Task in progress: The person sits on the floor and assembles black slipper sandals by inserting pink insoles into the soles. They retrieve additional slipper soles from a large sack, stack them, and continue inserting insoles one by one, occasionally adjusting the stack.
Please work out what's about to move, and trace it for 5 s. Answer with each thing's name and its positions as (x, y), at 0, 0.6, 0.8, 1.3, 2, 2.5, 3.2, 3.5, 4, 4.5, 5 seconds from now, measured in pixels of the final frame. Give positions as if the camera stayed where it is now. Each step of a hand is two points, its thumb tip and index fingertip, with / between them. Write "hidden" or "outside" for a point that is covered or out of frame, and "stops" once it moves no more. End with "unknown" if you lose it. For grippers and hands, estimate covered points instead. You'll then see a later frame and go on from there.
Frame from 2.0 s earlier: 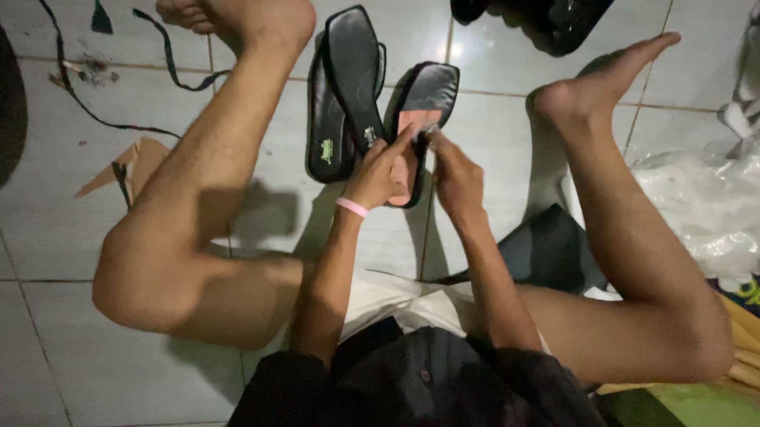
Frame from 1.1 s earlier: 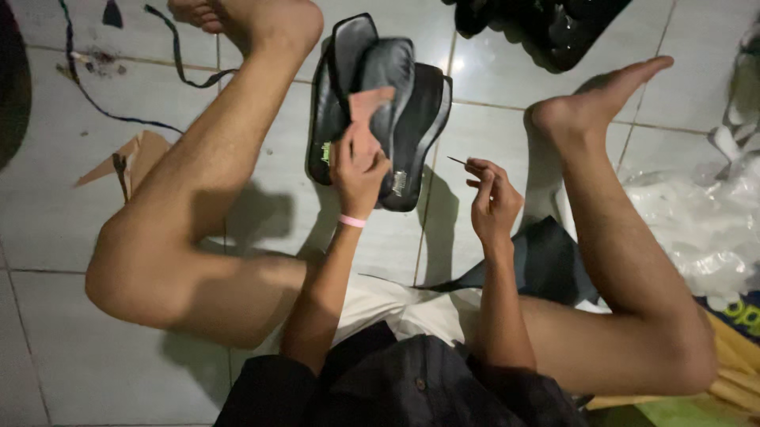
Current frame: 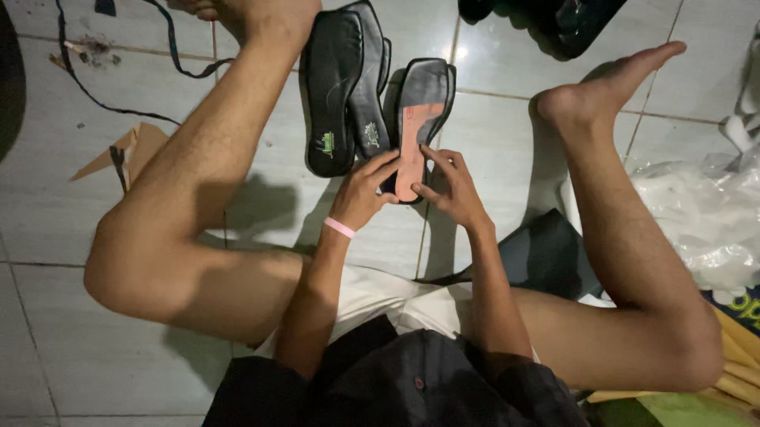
pink insole-shaped template: (411, 149) (410, 151) (409, 151) (410, 150) (409, 152) (412, 151) (415, 144) (408, 118) (396, 101) (403, 149) (406, 151)
thin marking pen: hidden hidden hidden hidden hidden (456, 139) (431, 161) (503, 162) (457, 170) hidden hidden
black slipper sole: (419, 121) (419, 121) (419, 121) (419, 121) (419, 121) (419, 121) (419, 121) (419, 117) (353, 87) (302, 83) (302, 83)
left hand: (394, 202)/(401, 159) (397, 201)/(404, 160) (399, 202)/(404, 160) (404, 183)/(400, 166) (397, 195)/(401, 164) (402, 176)/(404, 148) (412, 168)/(416, 110) (421, 145)/(408, 115) (404, 134)/(404, 97) (382, 197)/(387, 147) (391, 203)/(397, 164)
right hand: (413, 189)/(423, 147) (415, 191)/(420, 151) (414, 191)/(420, 150) (439, 169)/(449, 146) (415, 195)/(421, 153) (479, 140)/(466, 141) (443, 174)/(433, 161) (537, 177)/(521, 166) (489, 148)/(473, 149) (406, 183)/(420, 145) (412, 184)/(418, 147)

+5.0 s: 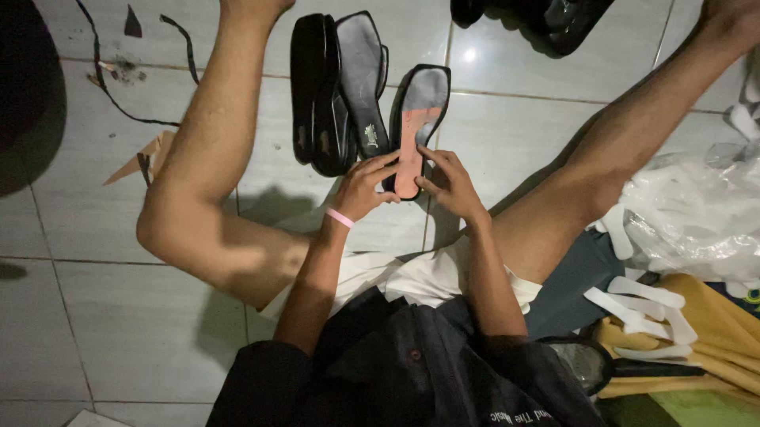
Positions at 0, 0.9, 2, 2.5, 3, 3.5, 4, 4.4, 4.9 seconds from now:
pink insole-shaped template: (410, 151) (410, 148) (412, 143) (411, 146) (411, 141) (414, 130) (338, 99) (408, 135) (407, 142)
black slipper sole: (418, 128) (418, 128) (418, 128) (418, 128) (418, 128) (422, 120) (336, 75) (343, 89) (343, 89)
left hand: (396, 201)/(401, 163) (396, 198)/(401, 160) (404, 180)/(408, 135) (401, 183)/(416, 117) (398, 173)/(416, 118) (415, 161)/(405, 136) (362, 139)/(343, 116) (408, 185)/(398, 133) (390, 194)/(400, 148)
right hand: (416, 183)/(421, 147) (414, 184)/(422, 146) (436, 161)/(437, 146) (454, 132)/(449, 123) (450, 169)/(438, 160) (490, 147)/(478, 142) (496, 144)/(483, 140) (420, 169)/(429, 140) (404, 185)/(418, 142)

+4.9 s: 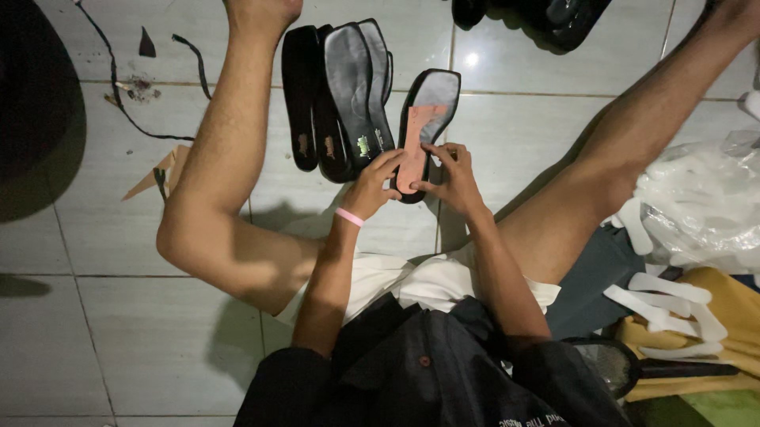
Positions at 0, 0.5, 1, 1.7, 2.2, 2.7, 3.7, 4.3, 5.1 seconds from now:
pink insole-shaped template: (414, 146) (413, 149) (415, 145) (415, 146) (425, 130) (389, 121) (412, 155) (415, 153) (416, 134)
black slipper sole: (425, 130) (425, 130) (425, 130) (425, 130) (433, 126) (339, 100) (355, 97) stops
left hand: (400, 199)/(408, 153) (398, 197)/(406, 157) (404, 178)/(412, 131) (405, 175)/(421, 122) (421, 165)/(419, 137) (401, 162)/(384, 135) (402, 205)/(408, 162) (410, 184)/(411, 148) (408, 170)/(420, 127)
right hand: (413, 189)/(425, 146) (412, 191)/(424, 148) (471, 138)/(465, 129) (434, 159)/(424, 147) (485, 148)/(474, 144) (485, 147)/(477, 147) (415, 193)/(421, 153) (471, 138)/(467, 135) (432, 173)/(418, 157)

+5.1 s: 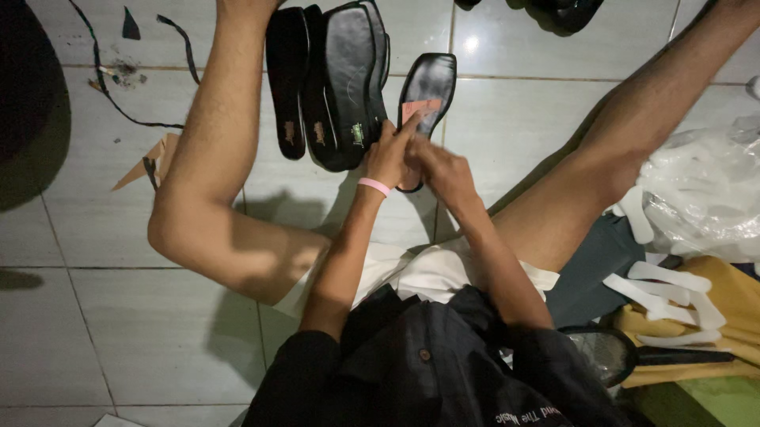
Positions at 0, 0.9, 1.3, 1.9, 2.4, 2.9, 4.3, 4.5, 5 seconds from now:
pink insole-shaped template: (414, 121) (375, 102) (414, 143) (406, 142) (406, 142) (411, 137) (433, 141) (419, 129) (280, 112)
black slipper sole: (422, 116) (335, 80) (349, 80) stops
black slipper sole: hidden (418, 120) (418, 120) (418, 120) (418, 120) (418, 120) (439, 133) (438, 125) (395, 78)
stack of black slipper soles: (329, 87) (329, 87) (329, 87) (329, 87) (329, 87) (329, 87) (329, 87) (329, 87) (347, 87)
left hand: (406, 158)/(418, 113) (396, 148)/(375, 118) (398, 194)/(398, 133) (390, 191)/(402, 141) (390, 191)/(404, 141) (402, 152)/(418, 109) (429, 168)/(420, 138) (424, 159)/(408, 128) (306, 133)/(259, 116)
right hand: (430, 161)/(416, 145) (496, 129)/(484, 129) (415, 181)/(427, 133) (405, 181)/(414, 140) (403, 180)/(412, 137) (456, 127)/(449, 114) (511, 117)/(495, 114) (512, 116)/(497, 113) (403, 111)/(423, 86)

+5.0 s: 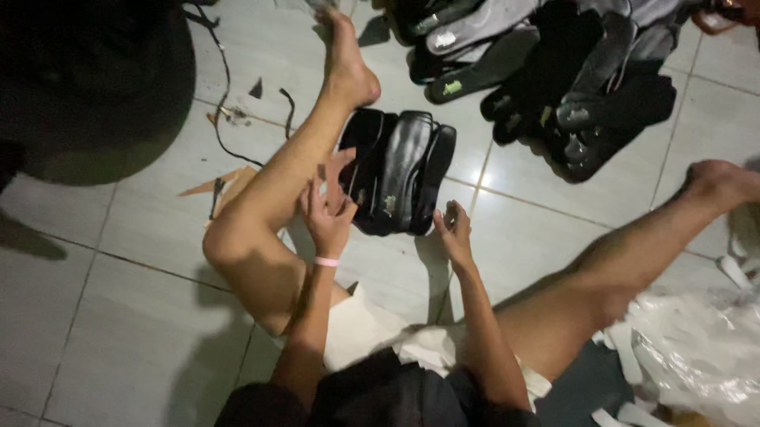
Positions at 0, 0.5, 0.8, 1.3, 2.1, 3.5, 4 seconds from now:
pink insole-shaped template: (336, 176) (351, 158) hidden hidden (416, 134) hidden hidden
stack of black slipper soles: (394, 173) (395, 178) (406, 194) (407, 200) (492, 5) hidden hidden
left hand: (349, 198)/(320, 173) (373, 182)/(360, 142) (387, 189)/(381, 196) (396, 212)/(388, 202) (430, 159)/(419, 122) outside outside
right hand: (433, 204)/(452, 191) (404, 188)/(421, 174) (411, 208)/(430, 200) (417, 210)/(418, 215) (534, 155)/(526, 144) outside outside

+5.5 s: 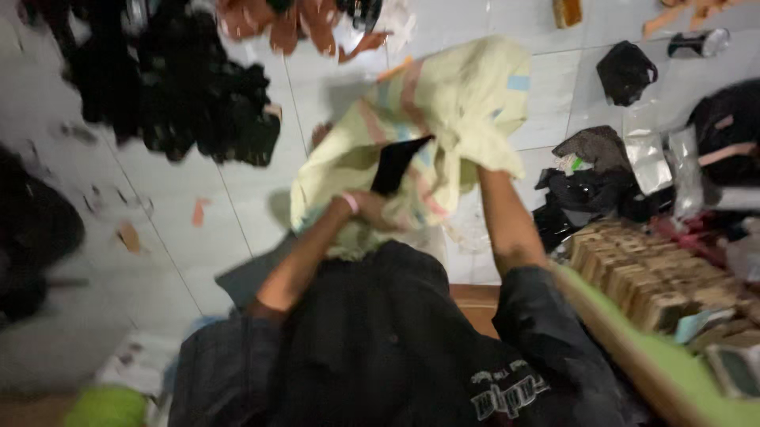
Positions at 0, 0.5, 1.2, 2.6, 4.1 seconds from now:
large striped yellow woven sack: (416, 148) (423, 98) (424, 128) (405, 133) (410, 139)
left hand: (400, 221)/(391, 214) (425, 100)/(426, 77) (434, 168)/(418, 148) (394, 134)/(359, 135) (406, 166)/(395, 156)
right hand: (448, 80)/(450, 65) (452, 162)/(436, 109) (463, 34)/(452, 38) (437, 104)/(435, 105) (438, 96)/(439, 96)

